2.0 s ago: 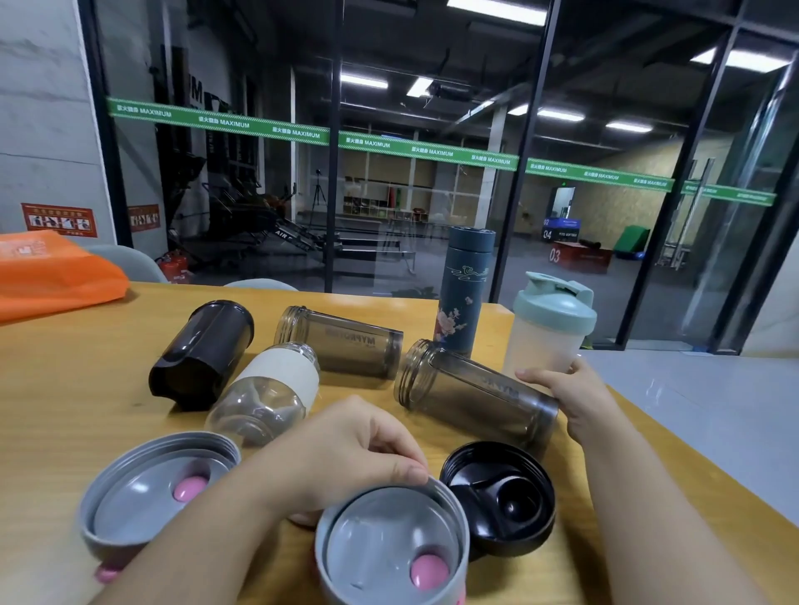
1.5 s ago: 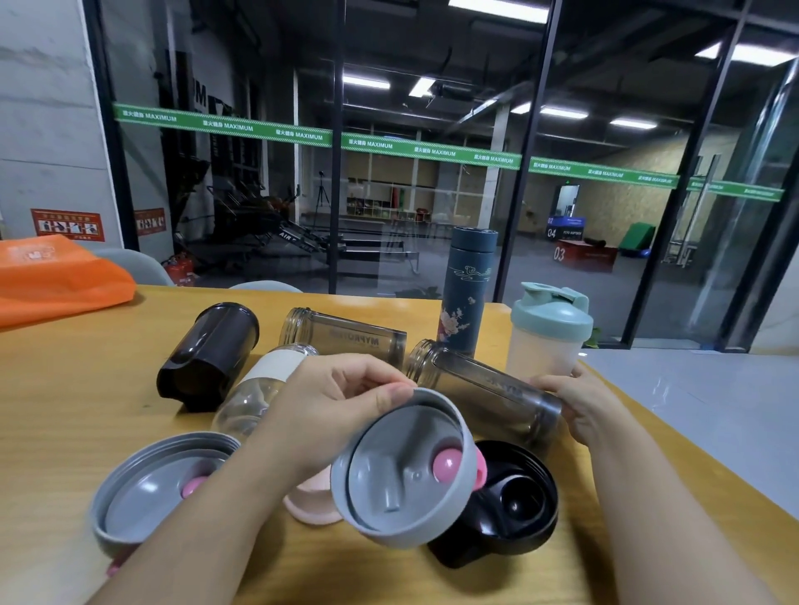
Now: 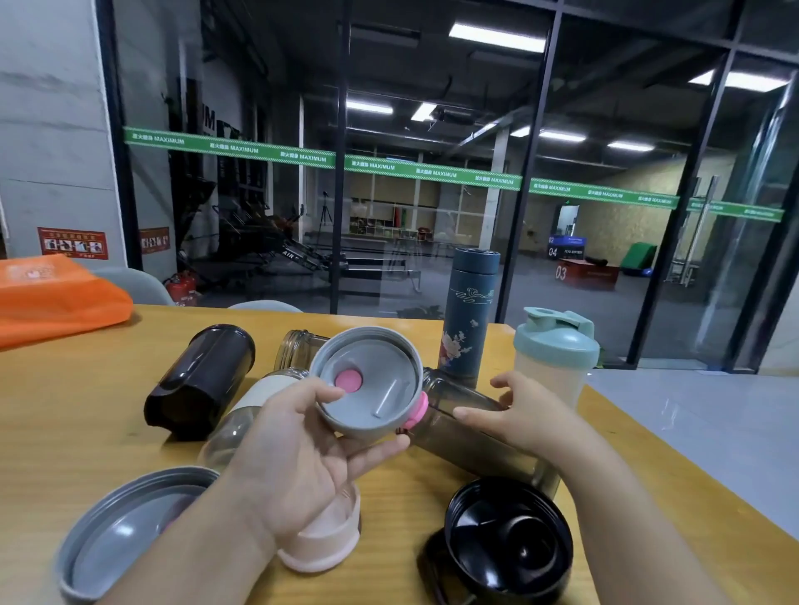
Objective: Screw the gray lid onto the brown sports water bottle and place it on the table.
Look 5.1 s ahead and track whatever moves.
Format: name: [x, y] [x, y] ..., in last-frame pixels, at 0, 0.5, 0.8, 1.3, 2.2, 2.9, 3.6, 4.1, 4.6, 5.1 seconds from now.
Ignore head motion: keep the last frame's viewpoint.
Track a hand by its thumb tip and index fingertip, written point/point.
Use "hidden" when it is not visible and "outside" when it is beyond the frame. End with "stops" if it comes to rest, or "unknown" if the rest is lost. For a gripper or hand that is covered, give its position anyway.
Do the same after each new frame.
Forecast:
gray lid with pink cap: [367, 380] [353, 374] [332, 362] [325, 346] [345, 375] [333, 374] stops
brown translucent sports bottle: [477, 433] [468, 418] [457, 385] [429, 370] [435, 381] [431, 376] [436, 392] [431, 388] [438, 375] [442, 379]
left hand: [356, 392]/[383, 370] [321, 345]/[356, 352] [335, 358]/[340, 335] [371, 363]/[307, 305] [391, 407]/[325, 323] [372, 386]/[340, 333] [376, 401]/[343, 343] [377, 399]/[338, 336] [370, 393]/[340, 343] [378, 390]/[339, 345]
right hand: [451, 408]/[488, 376] [442, 445]/[466, 370] [437, 420]/[461, 336] [428, 433]/[436, 330] [432, 441]/[417, 333] [428, 432]/[419, 322] [424, 453]/[409, 334] [423, 443]/[424, 338] [493, 333]/[479, 359] [503, 325]/[472, 344]

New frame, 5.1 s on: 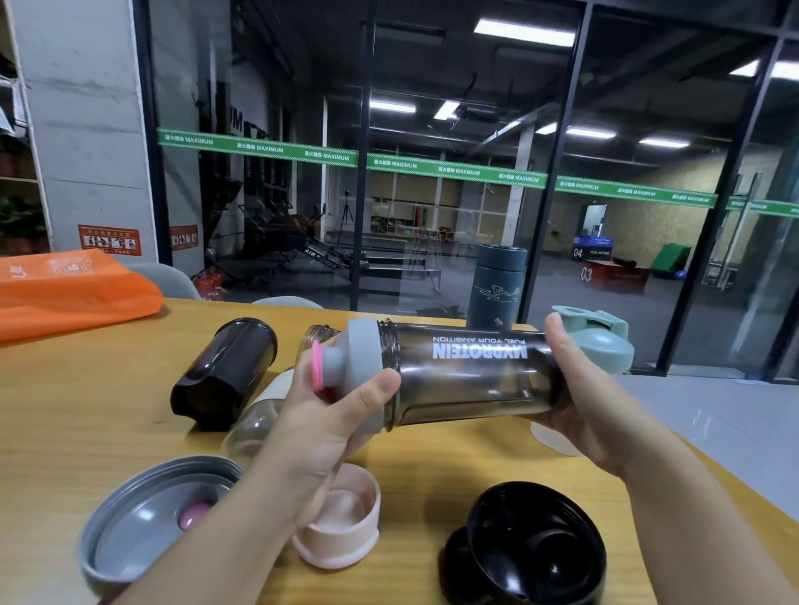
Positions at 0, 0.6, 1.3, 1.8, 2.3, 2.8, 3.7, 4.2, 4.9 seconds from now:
gray lid with pink cap: [355, 371] [350, 377] [351, 359] [317, 350] [328, 351] [309, 342] [325, 343] [310, 339] [332, 343]
brown translucent sports bottle: [472, 373] [472, 372] [466, 371] [443, 362] [452, 375] [435, 354] [449, 369] [436, 354] [446, 374]
left hand: [401, 385]/[362, 340] [400, 378]/[374, 347] [396, 379]/[347, 312] [343, 344]/[316, 304] [374, 348]/[321, 301] [339, 344]/[311, 305] [365, 358]/[322, 304] [335, 343]/[307, 305] [358, 352]/[316, 299]
right hand: [532, 322]/[498, 341] [505, 356]/[508, 316] [530, 348]/[487, 361] [527, 359]/[490, 339] [526, 338]/[497, 404] [498, 377]/[492, 310] [523, 336]/[464, 401] [507, 392]/[491, 317] [513, 336]/[474, 395]

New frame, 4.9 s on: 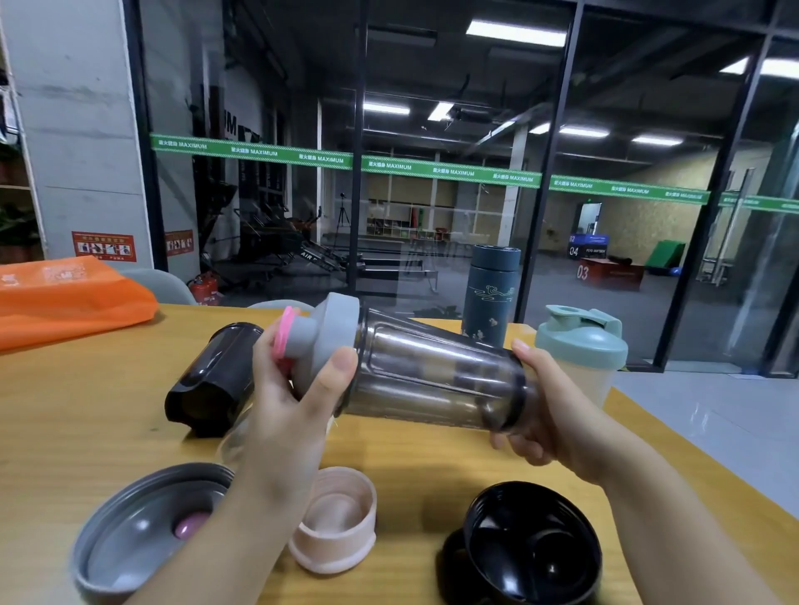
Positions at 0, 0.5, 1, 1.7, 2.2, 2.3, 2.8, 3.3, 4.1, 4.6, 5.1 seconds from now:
gray lid with pink cap: [325, 347] [313, 345] [301, 342] [329, 343] [295, 341] [295, 340] [305, 343] [323, 346] [310, 344] [313, 345] [324, 352]
brown translucent sports bottle: [441, 375] [430, 364] [431, 354] [444, 372] [425, 350] [425, 350] [433, 359] [443, 374] [428, 362] [431, 368] [434, 383]
left hand: [351, 355]/[309, 302] [338, 354]/[309, 313] [331, 340]/[305, 302] [368, 363]/[310, 296] [311, 344]/[290, 311] [312, 343]/[291, 307] [327, 345]/[304, 309] [350, 357]/[310, 304] [334, 348]/[304, 309] [343, 351]/[308, 302] [352, 358]/[311, 304]
right hand: [507, 336]/[469, 396] [497, 339]/[468, 338] [507, 357]/[490, 317] [513, 336]/[463, 396] [494, 395]/[486, 305] [498, 396]/[487, 307] [496, 380]/[477, 337] [511, 341]/[465, 402] [484, 411]/[470, 336] [497, 371]/[470, 382] [496, 360]/[473, 417]

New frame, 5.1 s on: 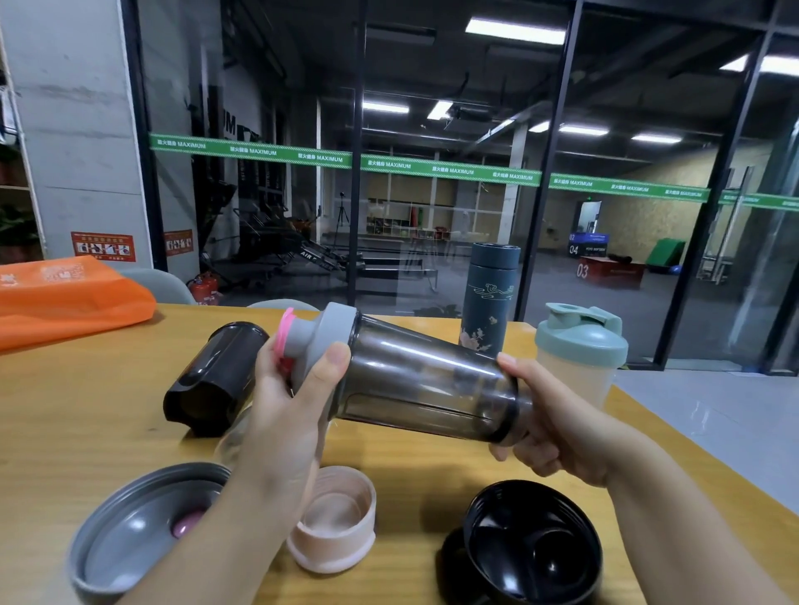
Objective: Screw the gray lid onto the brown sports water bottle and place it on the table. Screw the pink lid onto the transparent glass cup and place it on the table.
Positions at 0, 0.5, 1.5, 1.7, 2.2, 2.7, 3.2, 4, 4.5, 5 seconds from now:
gray lid with pink cap: [322, 351] [330, 350] [364, 360] [362, 353] [472, 276] [497, 309] [504, 309] stops
brown translucent sports bottle: [433, 382] [429, 380] [447, 412] [443, 406] [483, 369] [492, 395] stops
pale pink lid: [332, 519] [332, 519] [332, 519] [332, 519] [332, 519] [332, 519] [370, 522] [396, 444] [271, 333] [229, 312]
glass cup with white sleeve: [233, 437] [233, 437] [233, 437] [233, 437] [233, 437] [233, 437] [233, 437] [233, 437] [233, 437] [265, 430]
left hand: [350, 356]/[309, 303] [364, 365]/[314, 304] [408, 419]/[366, 303] [405, 411]/[356, 291] [396, 417]/[380, 340] [401, 512]/[427, 431] [441, 520]/[441, 416] [426, 446]/[447, 391] [260, 288]/[267, 284] [179, 301]/[196, 311]
right hand: [496, 358]/[472, 415] [444, 438]/[462, 309] [450, 471]/[432, 368] [441, 459]/[430, 367] [462, 395]/[494, 344] [463, 407]/[509, 376] [466, 404]/[510, 376] [483, 391]/[527, 430] [416, 364]/[441, 378] [269, 404]/[282, 371]

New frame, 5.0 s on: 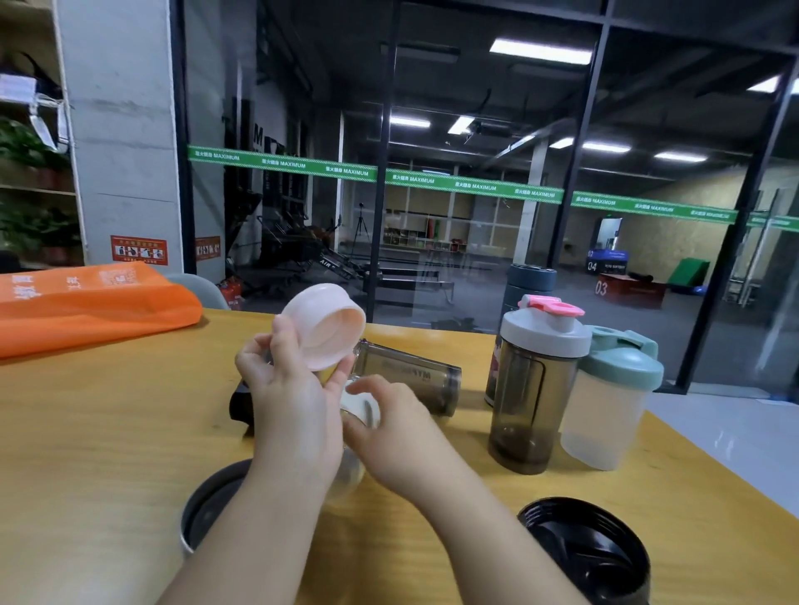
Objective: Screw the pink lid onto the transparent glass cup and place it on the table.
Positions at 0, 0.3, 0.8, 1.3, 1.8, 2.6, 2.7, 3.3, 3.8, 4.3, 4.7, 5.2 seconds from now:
pale pink lid: [323, 327] [310, 329] [325, 338] [341, 344] [386, 364] [441, 397] [443, 405] [458, 410] [458, 406] [465, 407] [475, 410] [465, 416]
glass cup with white sleeve: [353, 430] [347, 428] [400, 445] [435, 380] [522, 353] [552, 410] [558, 414] stops
left hand: [271, 314]/[283, 323] [272, 322]/[290, 314] [315, 314]/[320, 319] [343, 320]/[348, 326] [362, 337]/[383, 337] [431, 374]/[433, 375] [435, 374]/[431, 385] [453, 396]/[445, 375] [414, 354]/[440, 363] [439, 367]/[457, 398] [442, 405]/[449, 358] [427, 379]/[424, 343]
right hand: [336, 408]/[343, 378] [334, 440]/[322, 402] [347, 431]/[432, 391] [414, 396]/[445, 346] [545, 380]/[534, 326] [585, 401]/[542, 363] [589, 404]/[548, 366] [594, 403]/[553, 369] [589, 398]/[549, 380] [590, 396]/[553, 380] [593, 397]/[556, 384] [590, 402]/[543, 382]

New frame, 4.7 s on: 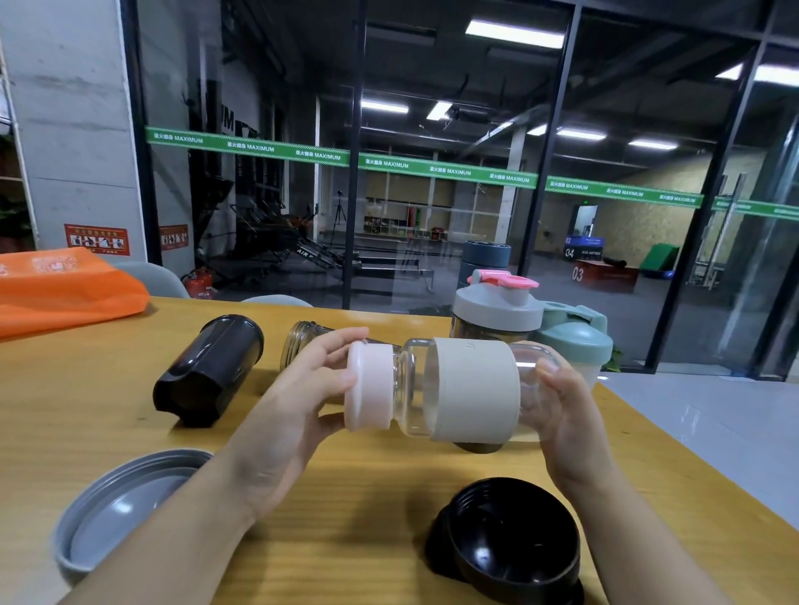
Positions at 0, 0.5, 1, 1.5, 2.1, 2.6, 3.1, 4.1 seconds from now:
pale pink lid: [370, 385] [364, 393] [367, 390] [366, 398] [367, 395] [369, 391] [365, 403] [371, 392]
left hand: [362, 385]/[380, 335] [348, 357]/[350, 318] [381, 390]/[392, 375] [380, 386]/[369, 343] [339, 342]/[367, 371] [357, 365]/[388, 357] [355, 361]/[354, 319] [367, 376]/[377, 340]

